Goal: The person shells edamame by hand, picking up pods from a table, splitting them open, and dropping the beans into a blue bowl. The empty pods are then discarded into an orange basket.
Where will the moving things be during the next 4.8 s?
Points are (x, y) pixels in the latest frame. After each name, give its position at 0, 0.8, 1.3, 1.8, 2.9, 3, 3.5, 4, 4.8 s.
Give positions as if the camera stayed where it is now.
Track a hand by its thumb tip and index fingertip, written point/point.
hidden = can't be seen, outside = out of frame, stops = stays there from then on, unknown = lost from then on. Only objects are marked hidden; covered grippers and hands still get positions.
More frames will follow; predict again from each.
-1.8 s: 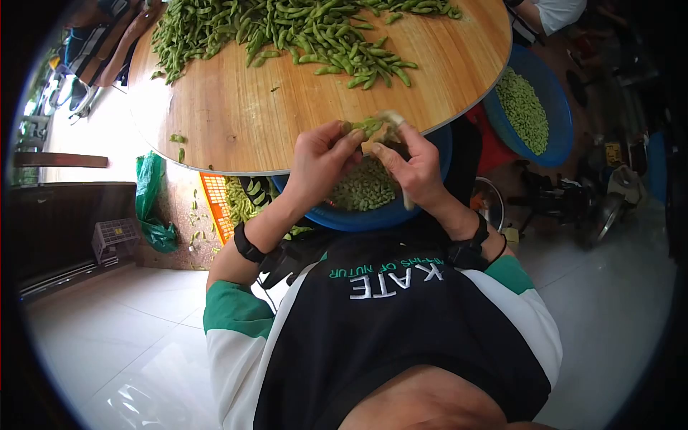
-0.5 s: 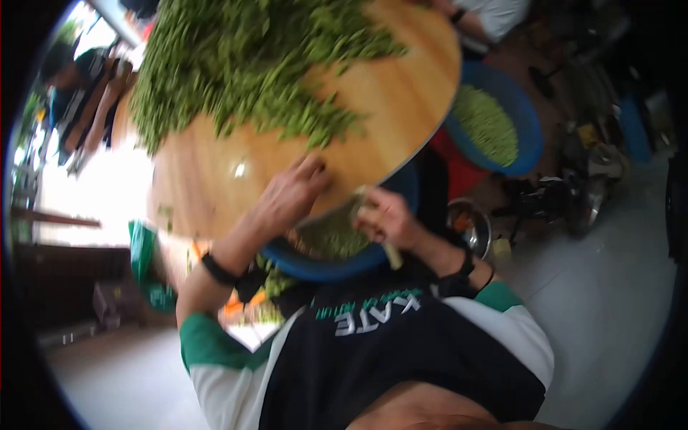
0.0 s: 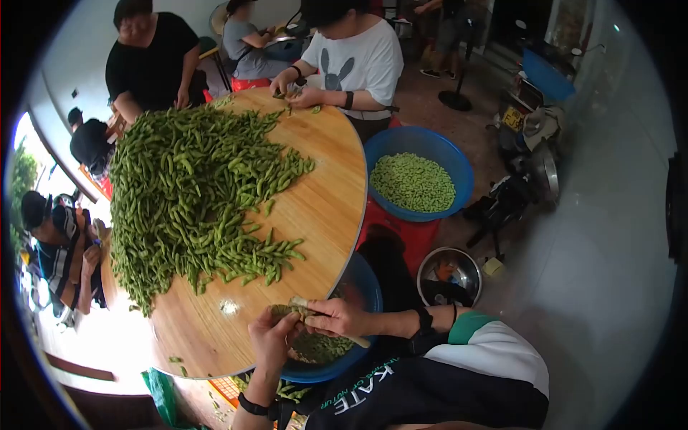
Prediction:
small knife with cream handle: (350, 336) (369, 331) (328, 315) hidden (343, 324) (341, 327) (335, 342) (344, 329) (336, 334)
green edamame pod: (300, 314) (308, 313) (314, 311) (308, 338) hidden hidden hidden hidden hidden
green edamame pod: hidden hidden hidden hidden (275, 281) (275, 281) (275, 281) (275, 281) (290, 303)
left hand: (294, 313)/(293, 313) (299, 319)/(299, 313) (304, 315)/(309, 313) (302, 340)/(305, 339) (274, 299)/(274, 298) (274, 303)/(273, 302) (282, 320)/(280, 317) (268, 299)/(264, 296) (288, 311)/(285, 308)
right hand: (308, 321)/(297, 319) (324, 325)/(316, 329) (323, 320)/(317, 309) (316, 345)/(313, 339) (316, 303)/(302, 302) (313, 304)/(298, 302) (301, 325)/(291, 322) (311, 307)/(299, 302) (306, 305)/(292, 299)

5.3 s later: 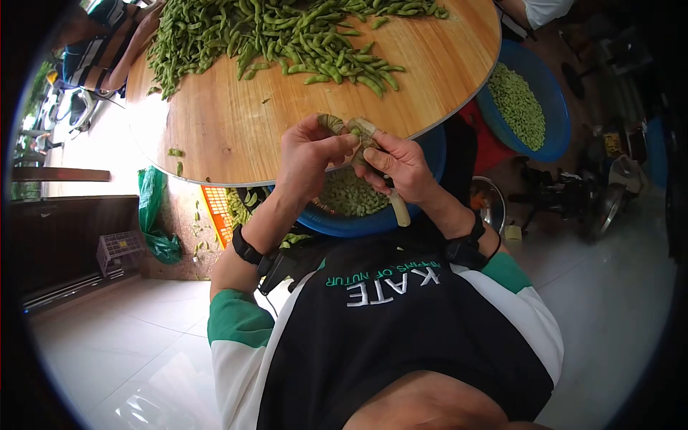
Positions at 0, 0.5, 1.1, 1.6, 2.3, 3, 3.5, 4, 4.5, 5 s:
small knife with cream handle: (394, 197) (386, 187) (412, 172) (418, 191) (390, 201) (405, 184) (420, 170) (416, 178) (398, 187) (382, 197)
short green edamame pod: (360, 122) (360, 122) (360, 122) (366, 121) (356, 135) (324, 135) hidden hidden hidden hidden
green edamame pod: hidden hidden hidden hidden hidden hidden (376, 86) (358, 94) (353, 113) (340, 126)
left hand: (351, 141)/(345, 134) (346, 144)/(341, 133) (282, 177)/(294, 163) (359, 132)/(361, 124) (345, 139)/(352, 135) (317, 142)/(318, 142) (376, 95)/(361, 93) (352, 101)/(339, 96) (345, 130)/(343, 122) (333, 139)/(333, 132)
right hand: (369, 151)/(351, 138) (367, 153)/(351, 125) (399, 121)/(389, 111) (402, 140)/(389, 133) (372, 149)/(351, 132) (394, 142)/(387, 116) (413, 122)/(402, 106) (405, 125)/(388, 113) (378, 129)/(358, 121) (356, 143)/(336, 133)

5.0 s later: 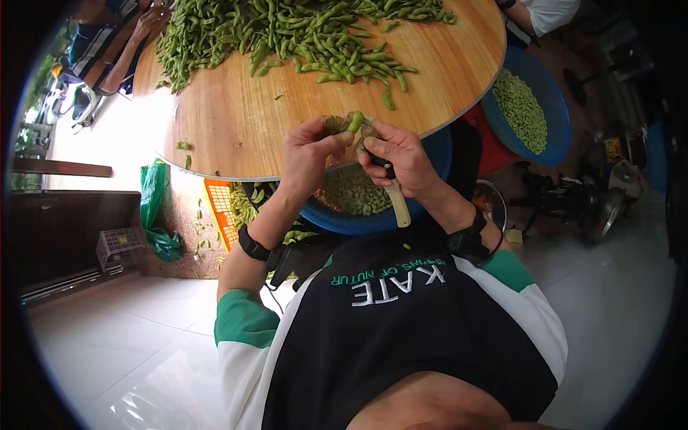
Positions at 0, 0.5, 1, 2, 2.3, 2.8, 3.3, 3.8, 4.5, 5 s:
small knife with cream handle: (394, 192) (404, 203) (399, 205) (410, 179) (413, 169) (431, 181) (440, 176) (421, 182) (398, 191) (402, 193)
green edamame pod: (355, 123) (364, 137) (371, 131) (379, 166) (381, 165) hidden hidden hidden hidden hidden
green edamame pod: (330, 78) (330, 78) (330, 78) (330, 78) (330, 78) (330, 78) (330, 78) (329, 81) (360, 127) (369, 134)
left hand: (347, 135)/(348, 129) (344, 140)/(352, 139) (358, 136)/(356, 141) (368, 172)/(376, 159) (376, 180)/(378, 160) (334, 150)/(344, 135) (265, 178)/(267, 178) (327, 87)/(327, 76) (348, 130)/(355, 131) (353, 134)/(359, 135)
right hand: (371, 140)/(351, 130) (385, 148)/(363, 145) (387, 141)/(369, 135) (393, 174)/(393, 157) (393, 168)/(390, 156) (414, 138)/(405, 132) (432, 133)/(419, 125) (411, 132)/(392, 126) (378, 141)/(357, 130) (383, 142)/(365, 134)

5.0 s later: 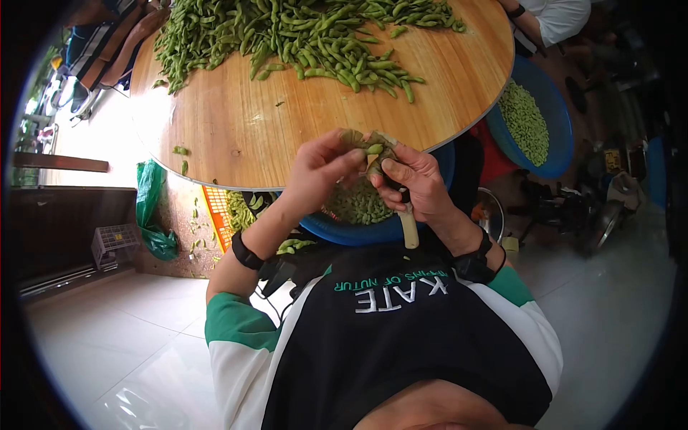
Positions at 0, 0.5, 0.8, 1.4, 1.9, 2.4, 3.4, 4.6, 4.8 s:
small knife with cream handle: (406, 214) (411, 214) (410, 180) (413, 187) (419, 223) (406, 226) (397, 232) (407, 216) (410, 216)
green edamame pod: (374, 150) (376, 152) (383, 164) (383, 192) (376, 187) (372, 175) hidden hidden hidden
green edamame pod: hidden hidden hidden hidden hidden hidden (316, 90) (368, 151) (370, 142)
left hand: (358, 151)/(365, 151) (367, 160)/(369, 167) (378, 178)/(370, 177) (374, 201)/(365, 195) (358, 202)/(363, 198) (364, 191)/(365, 187) (306, 100)/(301, 92) (346, 142)/(352, 144) (360, 144)/(357, 138)
right hand: (389, 161)/(371, 151) (393, 171)/(376, 159) (390, 171)/(397, 155) (391, 190)/(395, 189) (389, 186)/(387, 191) (379, 184)/(376, 183) (378, 188)/(362, 184) (392, 160)/(366, 149) (393, 150)/(370, 141)

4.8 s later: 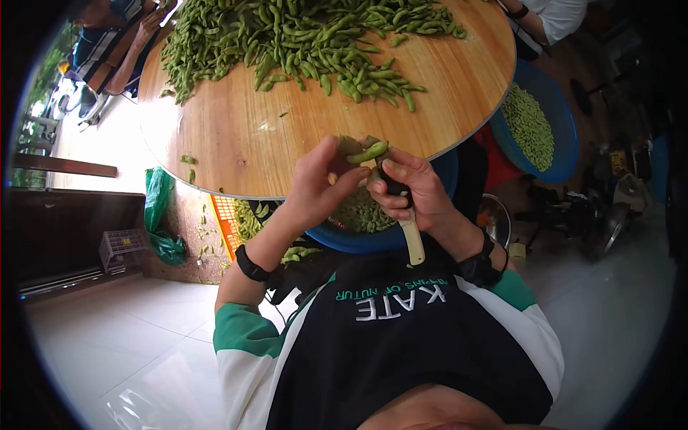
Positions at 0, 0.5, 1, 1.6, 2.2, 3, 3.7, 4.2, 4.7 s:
small knife with cream handle: (409, 225) (408, 210) (399, 184) (402, 182) (415, 225) (409, 236) (405, 228) (405, 217) (411, 236)
green edamame pod: (369, 153) (378, 158) (374, 176) (381, 189) (359, 184) (370, 176) (374, 178) (376, 176) (378, 197)
left hand: (360, 155)/(356, 149) (364, 172)/(363, 171) (367, 197)/(360, 192) (374, 206)/(366, 205) (349, 172)/(358, 164) (360, 179)/(364, 167) (364, 174)/(364, 175) (368, 179)/(365, 164) (376, 206)/(373, 192)
right hand: (392, 160)/(369, 152) (387, 167)/(385, 148) (379, 183)/(378, 160) (388, 179)/(386, 170) (382, 194)/(378, 176) (384, 198)/(365, 176) (377, 193)/(376, 167) (384, 172)/(382, 173) (390, 186)/(386, 191)

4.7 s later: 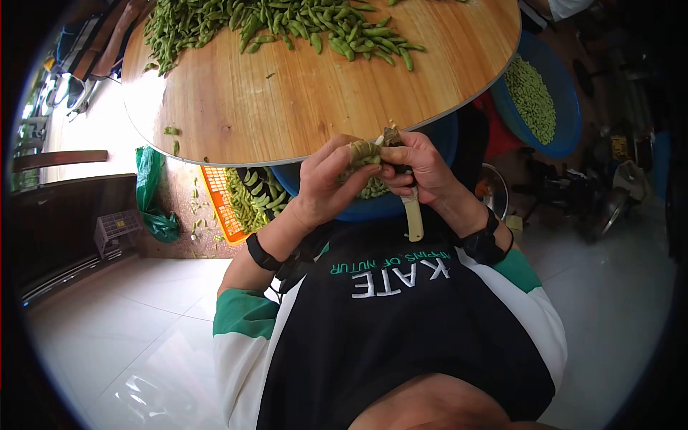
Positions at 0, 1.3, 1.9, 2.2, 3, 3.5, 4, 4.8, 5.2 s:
small knife with cream handle: (410, 202) (410, 210) (407, 187) (403, 189) (403, 188) (404, 174) (401, 189) (409, 196) (408, 192)
green edamame pod: hidden (356, 45) (372, 104) (366, 109) (367, 104) (371, 123) (376, 132) (381, 153) (383, 143)
left hand: (371, 169)/(367, 153) (354, 38)/(343, 37) (364, 122)/(362, 110) (361, 126)/(359, 115) (346, 108)/(355, 122) (347, 126)/(357, 142) (374, 145)/(368, 132) (372, 166)/(370, 156) (370, 147)/(371, 139)
right hand: (386, 147)/(382, 153) (390, 164)/(378, 159) (394, 122)/(367, 110) (386, 131)/(362, 122) (391, 126)/(367, 116) (387, 116)/(383, 121) (384, 130)/(382, 133) (390, 154)/(390, 155) (395, 144)/(392, 145)

